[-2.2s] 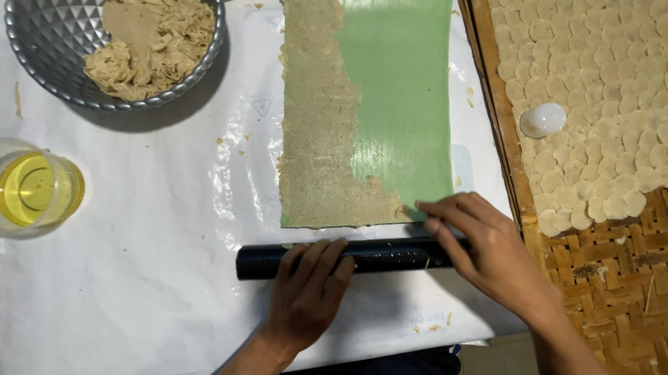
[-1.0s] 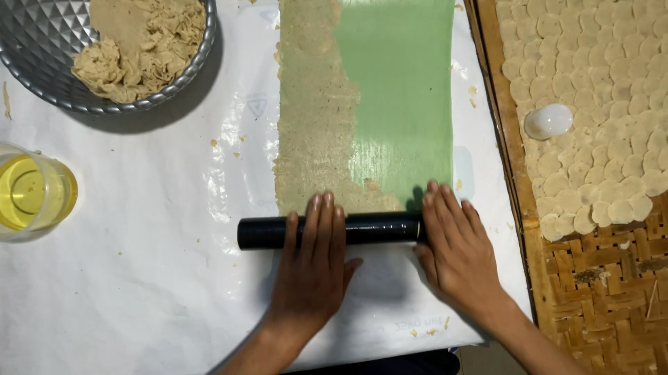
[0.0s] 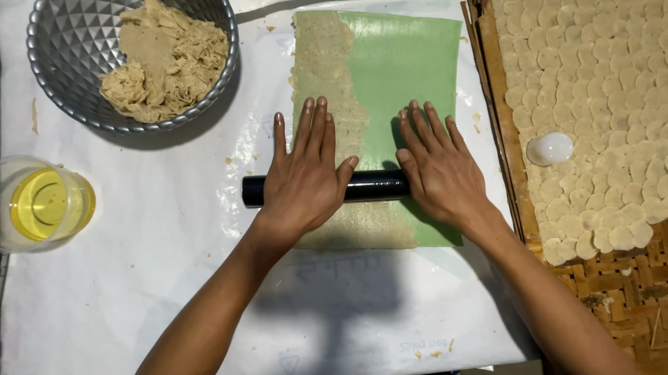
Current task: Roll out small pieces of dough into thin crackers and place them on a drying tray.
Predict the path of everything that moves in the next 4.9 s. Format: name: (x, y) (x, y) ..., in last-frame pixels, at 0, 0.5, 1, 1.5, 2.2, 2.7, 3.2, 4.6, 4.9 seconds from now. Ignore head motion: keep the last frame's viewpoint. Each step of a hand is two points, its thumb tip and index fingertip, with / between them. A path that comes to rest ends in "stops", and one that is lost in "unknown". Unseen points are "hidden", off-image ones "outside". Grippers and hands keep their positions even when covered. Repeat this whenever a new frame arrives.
black rolling pin: (357, 186) (370, 245) (373, 213) (362, 163) (367, 231) (371, 286) (381, 295) (386, 308) (386, 316)
left hand: (354, 158)/(325, 117) (359, 288)/(347, 244) (381, 217)/(349, 167) (348, 179)/(346, 137) (367, 269)/(352, 216) (357, 312)/(356, 277) (372, 304)/(379, 285) (376, 316)/(382, 295) (374, 303)/(378, 302)
right hand: (399, 153)/(403, 113) (415, 301)/(422, 249) (410, 211)/(414, 172) (417, 110)/(419, 86) (418, 224)/(434, 175) (424, 301)/(428, 270) (428, 261)/(433, 250) (377, 226)/(368, 218) (233, 94)/(230, 86)

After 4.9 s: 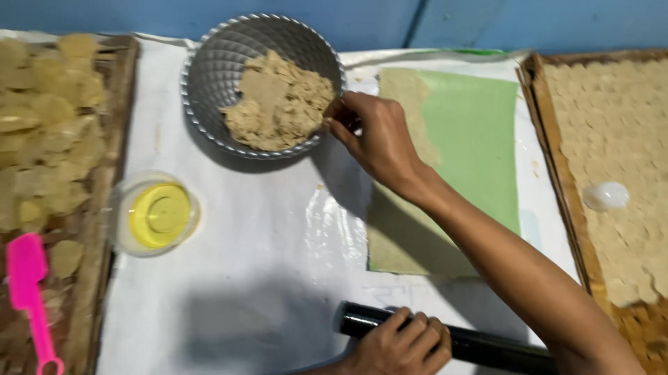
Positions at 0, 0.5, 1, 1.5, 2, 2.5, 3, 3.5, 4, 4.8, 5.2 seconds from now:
black rolling pin: (451, 342) (440, 329) (411, 326) (451, 342) (460, 335) (474, 334) (474, 332) (473, 329) (473, 315) (461, 246) (464, 222)
small pinch of dough: hidden hidden hidden hidden (499, 247) (503, 264) (501, 262) stops
left hand: (437, 328)/(442, 327) (429, 323)/(439, 322) (426, 325)/(440, 322) (444, 331)/(447, 327) (440, 345)/(454, 322) (452, 340)/(465, 318) (453, 337)/(466, 318) (455, 339)/(466, 313) (466, 328)/(466, 294) (470, 254)/(448, 202) (470, 204)/(447, 169)
right hand: (331, 128)/(331, 120) (253, 123)/(252, 112) (252, 117)/(246, 110) (277, 109)/(272, 85) (506, 252)/(506, 241) (515, 269)/(511, 262) (511, 267)/(510, 260) (514, 269)/(508, 259) (526, 269)/(513, 252) (516, 216)/(514, 182) (541, 158)/(547, 140)

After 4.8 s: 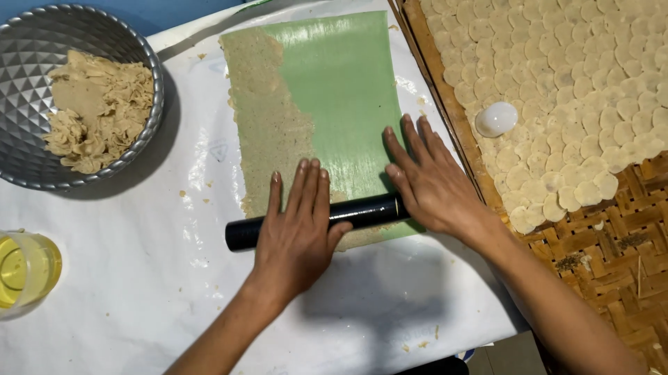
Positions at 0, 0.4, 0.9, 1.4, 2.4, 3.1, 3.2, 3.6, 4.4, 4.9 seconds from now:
black rolling pin: (342, 216) (336, 190) (339, 211) (338, 243) (360, 297) stops
left hand: (352, 222)/(319, 171) (333, 171)/(305, 136) (341, 226)/(331, 190) (360, 297)/(326, 242) (362, 309)/(345, 285) stops
right hand: (389, 170)/(390, 130) (397, 100)/(407, 76) (379, 154)/(382, 122) (395, 232)/(403, 183) (413, 303)/(396, 275) (402, 241)/(395, 224) (386, 245)/(386, 233) (397, 246)/(381, 237) (406, 239)/(399, 221) (403, 235)/(404, 221)

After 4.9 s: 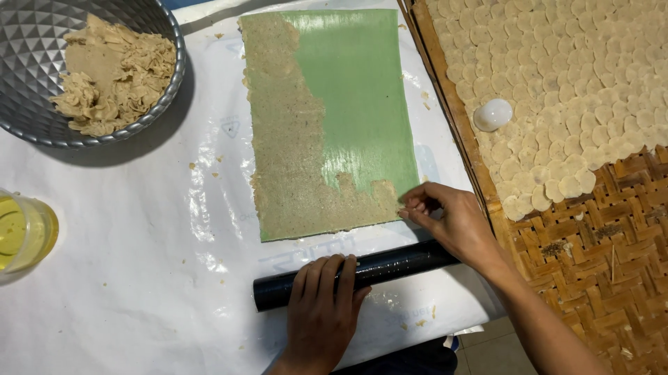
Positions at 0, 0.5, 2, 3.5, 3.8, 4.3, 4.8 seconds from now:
black rolling pin: (365, 271) (358, 244) (354, 253) (351, 164) (348, 162) (342, 166) (334, 167)
left hand: (370, 286)/(351, 257) (363, 256)/(345, 226) (345, 293)/(345, 266) (301, 193)/(299, 197) (300, 189)/(298, 187) (302, 188)/(298, 175) (306, 189)/(301, 166)
right hand: (403, 217)/(405, 204) (428, 195)/(424, 182) (417, 201)/(416, 179) (86, 123)/(87, 100) (98, 99)/(96, 83) (108, 95)/(109, 93) (101, 100)/(63, 69)

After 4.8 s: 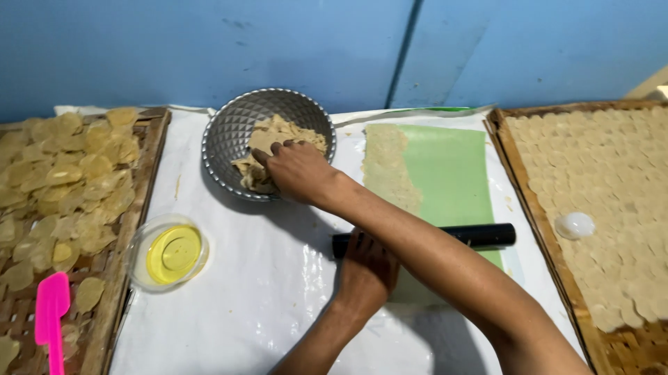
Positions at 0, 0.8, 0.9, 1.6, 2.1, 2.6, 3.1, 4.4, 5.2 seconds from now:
black rolling pin: (425, 241) (426, 246) (427, 247) (424, 252) (420, 252) (420, 254) (419, 255) (428, 258) (449, 283)
small pinch of dough: hidden (498, 281) (509, 288) (511, 289) (503, 296) (503, 294) (500, 294) (501, 292) hidden
left hand: (398, 255)/(397, 235) (409, 260)/(400, 230) (411, 261)/(401, 233) (421, 268)/(414, 237) (415, 267)/(414, 238) (415, 268)/(418, 239) (414, 269)/(417, 240) (423, 272)/(426, 243) (432, 293)/(453, 266)
right hand: (273, 167)/(259, 146) (498, 292)/(489, 282) (508, 296)/(500, 288) (512, 298)/(508, 283) (510, 300)/(508, 287) (518, 296)/(514, 287) (507, 303)/(512, 297) (519, 308)/(503, 294) (504, 269)/(506, 242)

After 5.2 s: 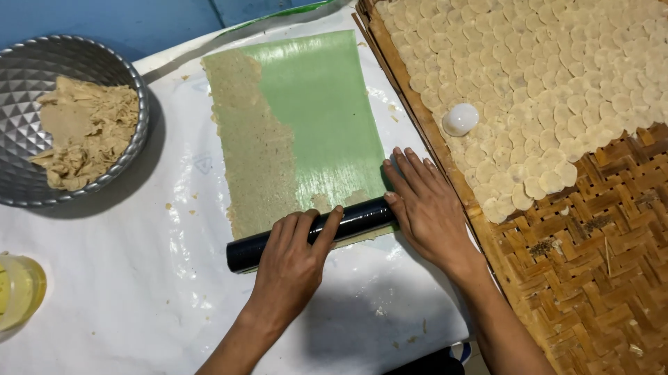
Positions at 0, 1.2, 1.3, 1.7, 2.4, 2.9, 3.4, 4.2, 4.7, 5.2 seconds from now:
black rolling pin: (334, 226) (332, 236) (332, 237) (334, 256) (338, 256) (335, 239) (318, 216) (321, 241) (316, 198) (320, 206)
left hand: (322, 240)/(335, 206) (340, 246)/(335, 214) (340, 248)/(335, 216) (336, 269)/(344, 239) (337, 289)/(348, 258) (317, 259)/(332, 220) (330, 204)/(303, 165) (335, 253)/(323, 212) (331, 166)/(296, 126) (329, 220)/(320, 189)
right hand: (386, 194)/(386, 161) (387, 191)/(388, 155) (384, 195)/(385, 158) (431, 221)/(421, 173) (401, 250)/(413, 199) (406, 233)/(401, 192) (374, 181)/(377, 139) (379, 230)/(381, 181) (362, 122)/(365, 91) (334, 142)/(327, 108)

